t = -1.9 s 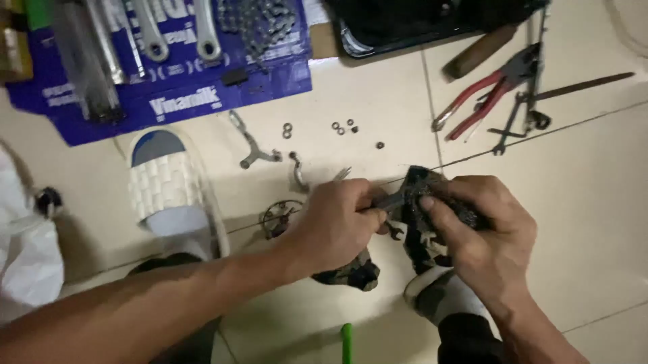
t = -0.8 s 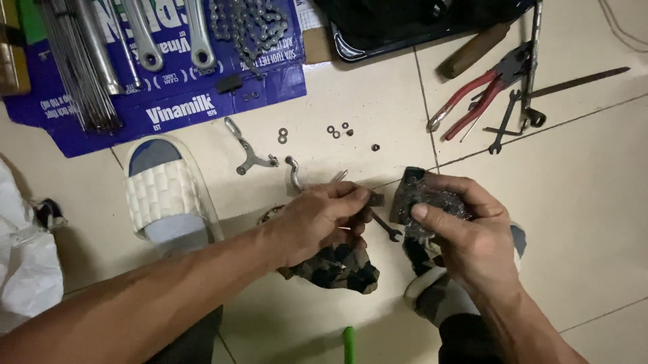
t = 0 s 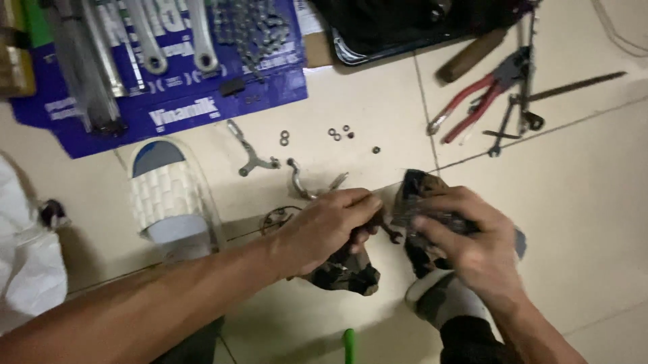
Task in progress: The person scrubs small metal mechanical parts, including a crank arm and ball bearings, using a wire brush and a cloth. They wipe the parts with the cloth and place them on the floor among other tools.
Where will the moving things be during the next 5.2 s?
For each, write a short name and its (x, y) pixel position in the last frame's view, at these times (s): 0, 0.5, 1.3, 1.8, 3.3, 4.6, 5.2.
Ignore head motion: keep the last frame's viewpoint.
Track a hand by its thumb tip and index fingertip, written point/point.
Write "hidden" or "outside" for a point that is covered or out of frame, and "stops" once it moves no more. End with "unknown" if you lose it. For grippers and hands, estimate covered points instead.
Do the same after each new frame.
steel wool scrubber: (433, 218) (444, 219) (450, 206) (432, 210) (402, 211) (401, 211) (390, 210)
small black brake pad: (376, 216) (372, 217) (381, 206) (395, 226) (367, 206) stops
left hand: (375, 202)/(384, 219) (366, 203)/(370, 226) (375, 193)/(372, 217) (391, 228)/(389, 232) (366, 211)/(371, 214) (366, 206)/(379, 208) (361, 208)/(364, 212)
right hand: (419, 228)/(421, 212) (424, 228)/(429, 207) (442, 220)/(450, 188) (417, 226)/(423, 187) (389, 224)/(396, 197) (389, 227)/(398, 198) (382, 208)/(384, 193)

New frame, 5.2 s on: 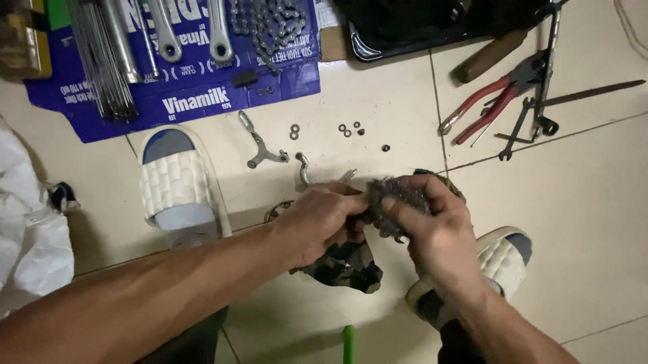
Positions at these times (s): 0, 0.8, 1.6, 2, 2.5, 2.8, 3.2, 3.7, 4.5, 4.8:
steel wool scrubber: (397, 206) (402, 205) (430, 195) (419, 184) (457, 171) (441, 149) (438, 144) stops
small black brake pad: (370, 201) (367, 198) (382, 189) (387, 190) (362, 180) (353, 178) (348, 174) (356, 178) (387, 202) (384, 203)
camouflage cloth rag: (342, 267) (342, 267) (342, 267) (342, 267) (342, 267) (342, 267) (324, 249) (376, 234) (415, 188) (407, 197)
left hand: (368, 204)/(370, 209) (369, 191)/(373, 205) (372, 182)/(378, 188) (381, 189)/(374, 189) (353, 178)/(358, 183) (348, 172)/(352, 179) (344, 172)/(344, 175) (347, 187)/(353, 185) (383, 200)/(379, 199) (379, 196)/(378, 193)
right hand: (389, 205)/(391, 191) (393, 221)/(401, 182) (417, 206)/(427, 175) (405, 177)/(416, 160) (436, 172)/(456, 156) (437, 181)/(468, 158) (339, 277)/(336, 233) (406, 268)/(381, 224) (404, 177)/(415, 176) (391, 208)/(403, 189)

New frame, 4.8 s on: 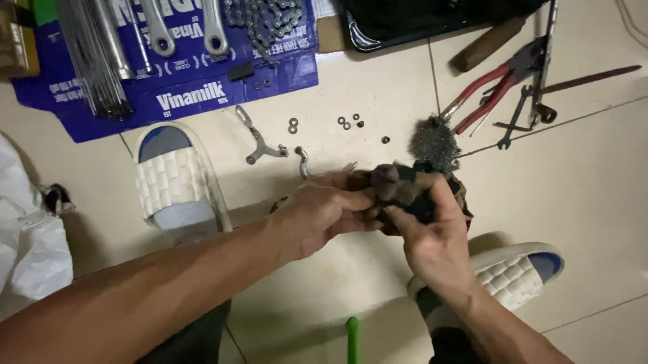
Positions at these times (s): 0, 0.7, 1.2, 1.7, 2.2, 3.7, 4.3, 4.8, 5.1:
small black brake pad: (381, 200) (376, 202) (373, 204) (376, 208) (378, 197) (386, 206) (366, 220) (288, 74) (299, 41)
camouflage cloth rag: (400, 195) (404, 180) (400, 186) (401, 188) (414, 192) (411, 206) (396, 209) (347, 245) (350, 247)
left hand: (375, 194)/(374, 190) (377, 195)/(379, 194) (372, 191)/(375, 200) (372, 198)/(379, 211) (374, 191)/(391, 185) (370, 204)/(374, 208) (355, 220)/(363, 218) (278, 74)/(286, 78) (277, 55)/(285, 51)
right hand: (387, 205)/(399, 186) (395, 194)/(409, 179) (388, 201)/(398, 186) (390, 193)/(406, 184) (434, 183)/(433, 178) (413, 210)/(410, 186) (410, 204)/(408, 193) (362, 287)/(354, 269) (373, 250)/(363, 223)

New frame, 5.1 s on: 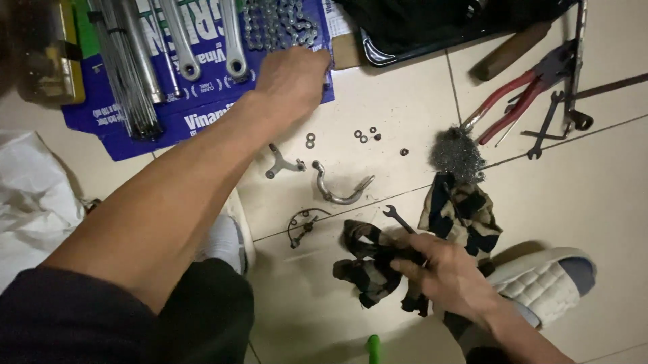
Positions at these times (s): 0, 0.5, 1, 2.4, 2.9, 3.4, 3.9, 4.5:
steel wool scrubber: (457, 154) (457, 154) (457, 154) (457, 154) (457, 154) (457, 154) (468, 146) (421, 173)
small black brake pad: (328, 67) (325, 89) stops
small metal washer: (404, 152) (404, 152) (404, 152) hidden (402, 182) (396, 188) (399, 174) hidden
left hand: (306, 77)/(314, 73) (326, 108)/(323, 96) (371, 158)/(369, 152) (375, 157)/(372, 155) (397, 176)/(394, 173) (393, 186)/(389, 191) (394, 170)/(393, 175) (401, 184)/(402, 189)
right hand: (400, 268)/(390, 240) (410, 219)/(413, 208) (398, 162)/(406, 145) (389, 168)/(396, 166) (401, 188)/(406, 191) (442, 183)/(444, 169) (442, 163)/(471, 128) (410, 189)/(419, 174)

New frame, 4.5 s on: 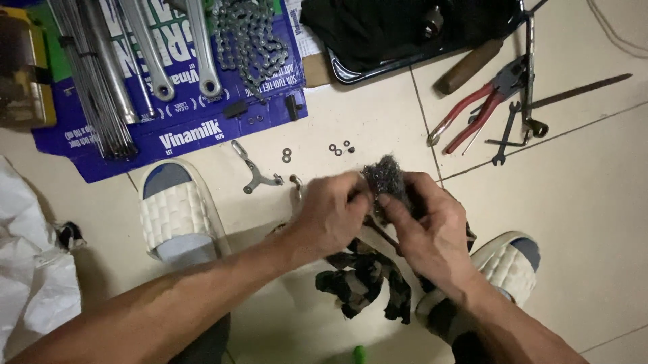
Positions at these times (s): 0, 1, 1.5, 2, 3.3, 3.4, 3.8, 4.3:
steel wool scrubber: (388, 183) (410, 179) (419, 180) (418, 193) (407, 186) (408, 188) (412, 196) (415, 181)
small metal washer: hidden hidden (377, 190) (377, 193) hidden hidden (393, 192) hidden
left hand: (370, 194)/(372, 199) (376, 204)/(384, 179) (370, 187)/(370, 203) (371, 191)/(370, 203) (373, 197)/(382, 203) (385, 191)/(391, 206) (384, 193)/(392, 202) (387, 209)/(395, 209)
right hand: (378, 198)/(386, 183) (413, 183)/(413, 159) (432, 195)/(437, 163) (404, 214)/(406, 190) (396, 208)/(398, 193) (401, 212)/(398, 194) (406, 212)/(405, 189) (413, 186)/(410, 166)

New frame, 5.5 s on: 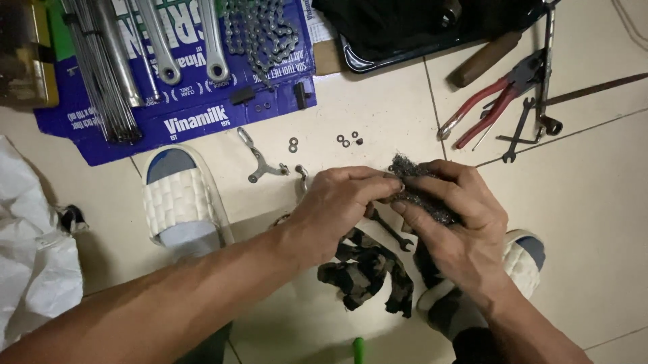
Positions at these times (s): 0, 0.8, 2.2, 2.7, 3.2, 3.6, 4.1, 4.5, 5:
steel wool scrubber: (419, 190) (446, 178) (445, 182) (433, 199) (452, 195) (442, 200) (420, 181) (422, 186) (416, 191)
small metal washer: (400, 187) (391, 185) (394, 185) (387, 179) (399, 183) (399, 185) (403, 190) (404, 194) (401, 195)
left hand: (387, 194)/(403, 190) (385, 191)/(388, 192) (386, 189)/(385, 194) (378, 184)/(382, 184) (390, 188)/(395, 190) (388, 191)/(392, 191) (391, 193)/(392, 197) (396, 199)/(404, 210) (394, 198)/(397, 209)
right hand: (397, 213)/(407, 186) (445, 201)/(446, 162) (442, 197)/(451, 151) (428, 224)/(432, 185) (439, 219)/(457, 179) (434, 225)/(455, 160) (408, 206)/(409, 177) (411, 211)/(418, 188) (408, 214)/(406, 187)

